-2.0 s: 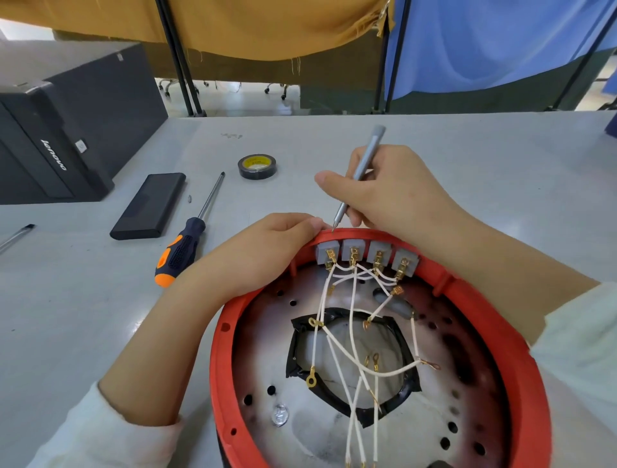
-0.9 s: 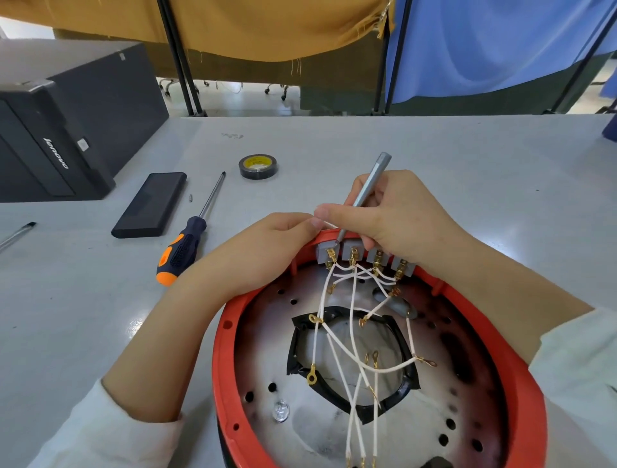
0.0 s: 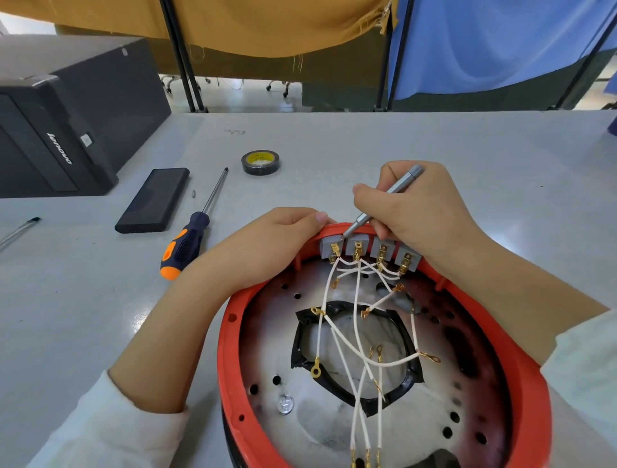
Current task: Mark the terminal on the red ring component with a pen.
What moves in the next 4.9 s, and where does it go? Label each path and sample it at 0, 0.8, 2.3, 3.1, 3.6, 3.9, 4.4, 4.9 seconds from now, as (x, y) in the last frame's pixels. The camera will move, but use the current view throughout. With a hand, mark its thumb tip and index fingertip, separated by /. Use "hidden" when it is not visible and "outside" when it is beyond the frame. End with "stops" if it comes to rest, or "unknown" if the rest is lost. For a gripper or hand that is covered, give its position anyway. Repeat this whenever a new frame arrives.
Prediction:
silver pen-shaped precision screwdriver: (385, 199) (358, 188) (351, 187) (340, 188) (335, 187) (333, 186) (329, 192) (326, 189)
right hand: (354, 188)/(383, 207) (342, 170)/(363, 187) (334, 156)/(362, 186) (311, 169)/(337, 200) (310, 156)/(329, 198) (307, 155)/(325, 198) (304, 168)/(323, 206) (299, 171)/(326, 203)

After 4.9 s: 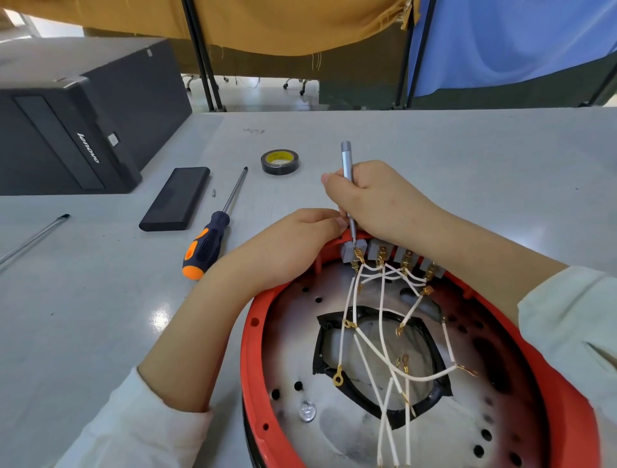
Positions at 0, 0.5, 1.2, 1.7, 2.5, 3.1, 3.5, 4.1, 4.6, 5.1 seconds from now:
silver pen-shaped precision screwdriver: (349, 191) (361, 188) (356, 191) (413, 193) (414, 220) (416, 222) (419, 235) (420, 239) (420, 238) (413, 226)
left hand: (344, 219)/(370, 229) (347, 213)/(366, 235) (346, 215)/(368, 232) (345, 214)/(371, 235) (349, 214)/(365, 232) (349, 214)/(366, 231) (349, 216)/(366, 240) stops
right hand: (322, 172)/(349, 205) (336, 158)/(355, 202) (328, 168)/(351, 204) (366, 180)/(407, 201) (394, 221)/(381, 203) (398, 218)/(381, 217) (392, 237)/(385, 236) (393, 245)/(386, 244) (391, 244)/(385, 241) (374, 224)/(391, 231)

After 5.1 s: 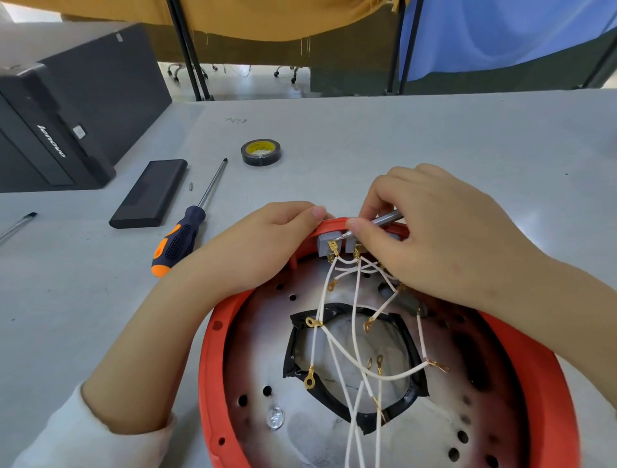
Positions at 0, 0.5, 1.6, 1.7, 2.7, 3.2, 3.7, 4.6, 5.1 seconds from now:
silver pen-shaped precision screwdriver: (389, 218) (372, 207) (354, 229) (354, 230) (353, 229) (374, 201) (371, 204) (369, 165) (357, 156)
left hand: (324, 205)/(343, 231) (325, 203)/(335, 233) (328, 203)/(322, 233) stops
right hand: (346, 217)/(366, 224) (359, 191)/(381, 206) (370, 194)/(388, 212) (370, 195)/(389, 212) (353, 196)/(381, 206) (354, 188)/(378, 203) (350, 192)/(372, 208) (374, 161)/(374, 151) (328, 157)/(325, 171)

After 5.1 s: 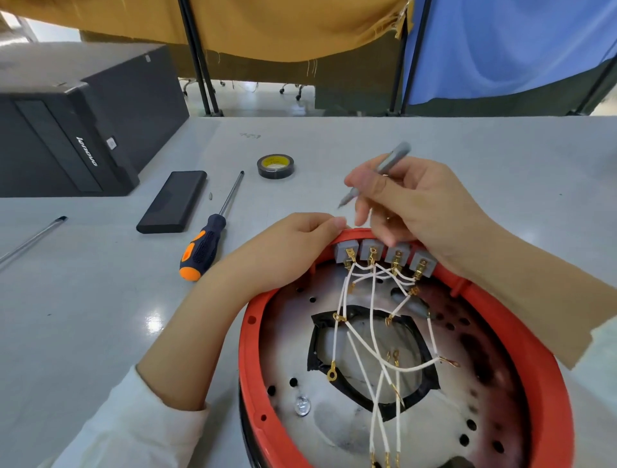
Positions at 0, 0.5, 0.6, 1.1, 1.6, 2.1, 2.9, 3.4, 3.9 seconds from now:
silver pen-shaped precision screwdriver: (376, 174) (376, 184) (376, 181) (379, 183) (362, 196) (360, 194) (350, 193) (357, 191) (380, 193)
left hand: (346, 215)/(337, 241) (345, 215)/(339, 243) (346, 215)/(338, 245) (345, 215)/(334, 244) (344, 216)/(342, 242) (345, 215)/(344, 241) (342, 216)/(344, 241) (342, 213)/(354, 236) (343, 214)/(352, 241)
right hand: (351, 174)/(346, 186) (344, 165)/(366, 192) (347, 160)/(363, 185) (357, 159)/(366, 192) (336, 166)/(355, 206) (337, 169)/(353, 203) (327, 169)/(346, 207) (335, 162)/(353, 202) (353, 187)/(377, 209)

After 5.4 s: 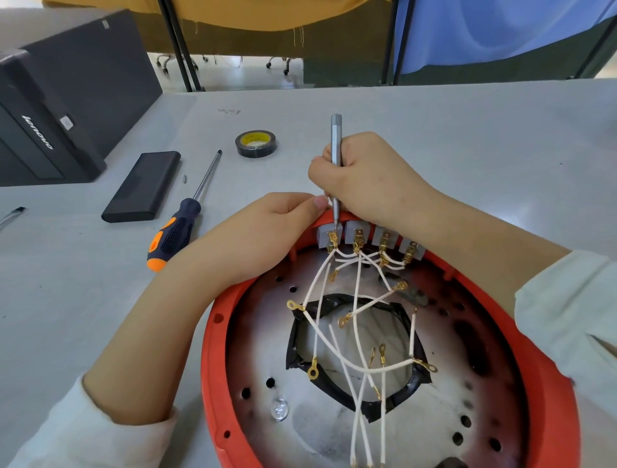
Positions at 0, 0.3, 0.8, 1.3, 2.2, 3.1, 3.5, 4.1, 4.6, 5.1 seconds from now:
silver pen-shaped precision screwdriver: (335, 171) (354, 159) (347, 167) (337, 166) (353, 159) (342, 170) (340, 171) (340, 171) (336, 172) (355, 156)
left hand: (327, 192)/(332, 220) (327, 192)/(335, 226) (327, 194)/(330, 225) (327, 193)/(332, 221) (325, 193)/(320, 223) (325, 193)/(330, 221) (325, 193)/(329, 218) (323, 192)/(319, 217) (318, 194)/(314, 216) (316, 193)/(332, 225)
right hand: (311, 160)/(342, 178) (326, 136)/(359, 175) (320, 145)/(350, 179) (310, 150)/(334, 184) (317, 124)/(333, 174) (315, 171)/(340, 177) (315, 173)/(337, 179) (314, 176)/(341, 179) (311, 179)/(340, 178) (316, 119)/(341, 170)

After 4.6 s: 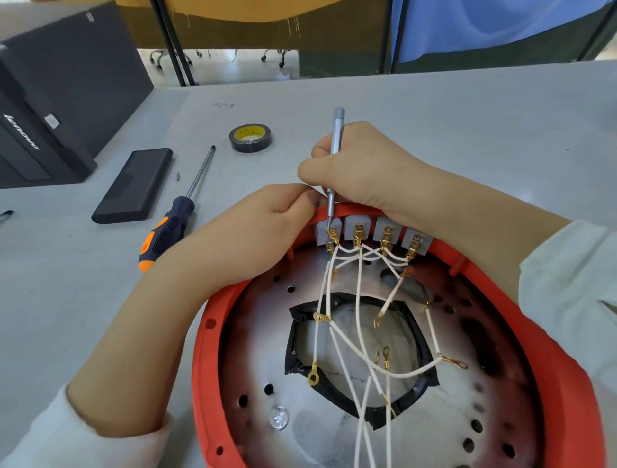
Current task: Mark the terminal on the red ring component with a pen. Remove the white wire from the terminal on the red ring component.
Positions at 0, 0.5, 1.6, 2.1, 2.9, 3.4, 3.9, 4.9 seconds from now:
silver pen-shaped precision screwdriver: (334, 165) (353, 147) (340, 166) (344, 159) (338, 165) (335, 165) (329, 183) (371, 211)
white wire with brass connectors: (329, 319) (329, 319) (329, 319) (329, 319) (329, 319) (329, 319) (329, 319) (358, 340)
left hand: (315, 188)/(312, 211) (313, 187)/(330, 221) (321, 186)/(335, 221) (321, 184)/(337, 217) (319, 185)/(327, 216) (319, 184)/(319, 212) (314, 185)/(313, 217) (316, 187)/(326, 230)
right hand: (308, 173)/(338, 171) (311, 109)/(339, 162) (310, 142)/(325, 180) (320, 123)/(333, 172) (312, 142)/(323, 178) (310, 143)/(322, 181) (297, 162)/(319, 187) (344, 259)/(338, 239)

